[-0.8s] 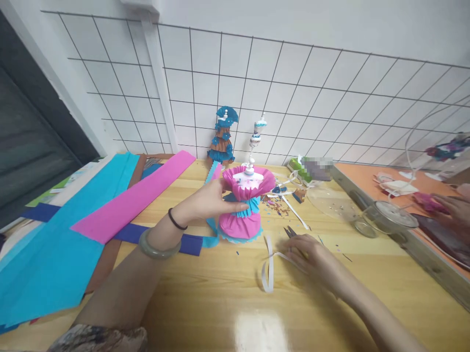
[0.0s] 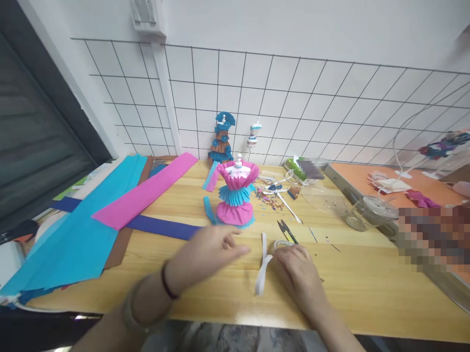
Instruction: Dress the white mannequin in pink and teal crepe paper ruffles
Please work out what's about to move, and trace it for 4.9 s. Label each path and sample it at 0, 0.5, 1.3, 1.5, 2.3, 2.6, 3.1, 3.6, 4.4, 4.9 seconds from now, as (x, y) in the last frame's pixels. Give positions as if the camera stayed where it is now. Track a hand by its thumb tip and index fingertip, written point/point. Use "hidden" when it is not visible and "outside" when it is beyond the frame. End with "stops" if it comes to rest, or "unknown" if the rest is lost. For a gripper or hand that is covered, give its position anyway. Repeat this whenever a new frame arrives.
roll of white double-sided tape: (284, 253) (280, 260) (291, 261) (291, 257) hidden hidden (294, 257) (295, 256) (285, 255) (288, 258)
right hand: (280, 261)/(270, 258) (272, 274)/(265, 261) (282, 270)/(275, 263) (288, 255)/(278, 248) (278, 220)/(273, 219) (283, 258)/(267, 239) (282, 263)/(268, 253) (282, 261)/(270, 253) (278, 253)/(280, 235) (244, 198)/(246, 182)

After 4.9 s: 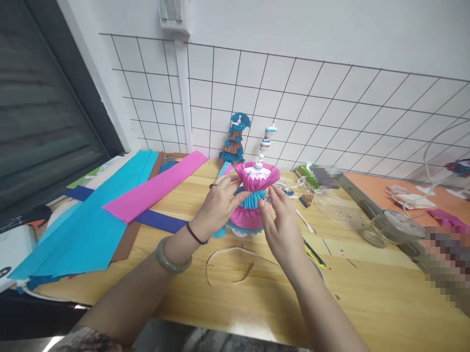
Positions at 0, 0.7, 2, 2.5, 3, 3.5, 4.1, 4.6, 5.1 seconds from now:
white mannequin in pink and teal crepe paper dress: (251, 200) (249, 200) (253, 200) (254, 201) (258, 203) (259, 208) (260, 210) (258, 210) (253, 212)
roll of white double-sided tape: (302, 268) (307, 273) (307, 273) (307, 273) (292, 265) (271, 242) (277, 237) (278, 247) (270, 246)
left hand: (250, 193)/(252, 183) (254, 191)/(257, 193) (256, 193)/(255, 187) (259, 195)/(258, 188) (264, 197)/(262, 189) (264, 197)/(259, 197) (267, 200)/(264, 196) (264, 199)/(261, 197) (258, 199)/(251, 200)
right hand: (261, 201)/(263, 184) (257, 198)/(253, 195) (267, 253)/(260, 250) (246, 254)/(240, 250) (280, 224)/(277, 226) (276, 202)/(273, 206) (276, 200)/(277, 206) (275, 201)/(274, 206) (275, 204)/(279, 199)

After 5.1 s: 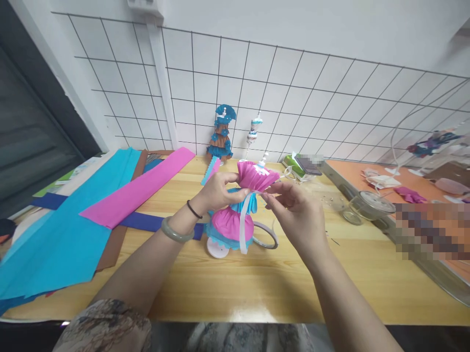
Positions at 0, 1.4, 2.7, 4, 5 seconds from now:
white mannequin in pink and teal crepe paper dress: (243, 204) (242, 215) (239, 218) (248, 224) (248, 232)
roll of white double-sided tape: (262, 236) (262, 246) (262, 235) (270, 230) hidden
left hand: (247, 191)/(241, 193) (252, 201)/(246, 200) (251, 195)/(251, 201) (252, 198)/(256, 207) unknown
right hand: (264, 194)/(267, 189) (260, 205)/(264, 204) (263, 208)/(260, 209) (266, 207)/(269, 216) (261, 228)/(266, 231)

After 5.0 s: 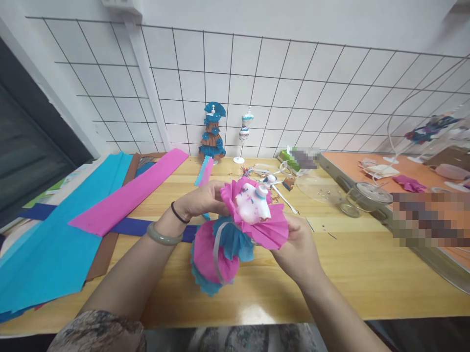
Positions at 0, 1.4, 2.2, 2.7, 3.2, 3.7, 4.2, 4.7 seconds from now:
white mannequin in pink and teal crepe paper dress: (234, 235) (248, 203) (234, 203) (227, 203) (229, 207) (231, 209) (233, 211) (237, 211)
roll of white double-sided tape: hidden (256, 247) (255, 245) (254, 237) (257, 240) (261, 245) (259, 245) (257, 245)
right hand: (247, 230)/(252, 233) (264, 198)/(258, 204) (264, 197)/(264, 194) (251, 209)/(253, 211) (257, 199)/(260, 214) (254, 201)/(253, 208) (254, 201)/(253, 208) (251, 203)/(251, 211)

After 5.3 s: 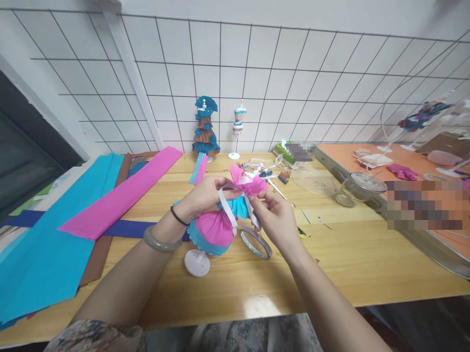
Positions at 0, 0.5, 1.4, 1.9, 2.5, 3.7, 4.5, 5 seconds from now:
white mannequin in pink and teal crepe paper dress: (230, 209) (230, 210) (228, 211) (228, 209) (231, 210) (230, 215) (230, 218) (226, 222)
roll of white double-sided tape: (256, 243) (255, 242) (255, 243) (257, 234) (264, 235) (262, 242) (264, 245) (259, 246)
left hand: (245, 196)/(245, 188) (244, 196)/(245, 188) (247, 202)/(249, 189) (241, 196)/(242, 189) (245, 196)/(244, 191) (242, 194)/(246, 198) (241, 196)/(249, 205) (240, 199)/(243, 215)
right hand: (247, 193)/(249, 202) (246, 194)/(249, 204) (246, 196)/(248, 211) (251, 205)/(249, 209) (253, 199)/(254, 206) (252, 208)/(252, 214) (250, 209)/(257, 216) (247, 211)/(248, 219)

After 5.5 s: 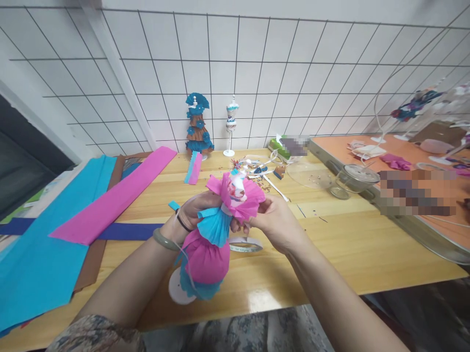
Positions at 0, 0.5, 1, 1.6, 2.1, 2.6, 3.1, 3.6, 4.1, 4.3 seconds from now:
white mannequin in pink and teal crepe paper dress: (216, 227) (220, 228) (219, 231) (217, 234) (217, 234) (231, 223) (237, 208) (236, 199) (228, 196) (228, 195)
roll of white double-sided tape: (245, 244) (246, 246) (247, 241) (242, 245) (251, 248) (252, 252) (253, 239) (257, 226) (252, 229) (253, 223)
right hand: (233, 216)/(237, 211) (241, 211)/(240, 221) (245, 214)/(234, 226) (243, 222)/(235, 229) (243, 221)/(233, 225) (255, 214)/(245, 213) (252, 198)/(253, 191) (247, 188)/(248, 179) (245, 189)/(248, 174) (246, 191)/(248, 179)

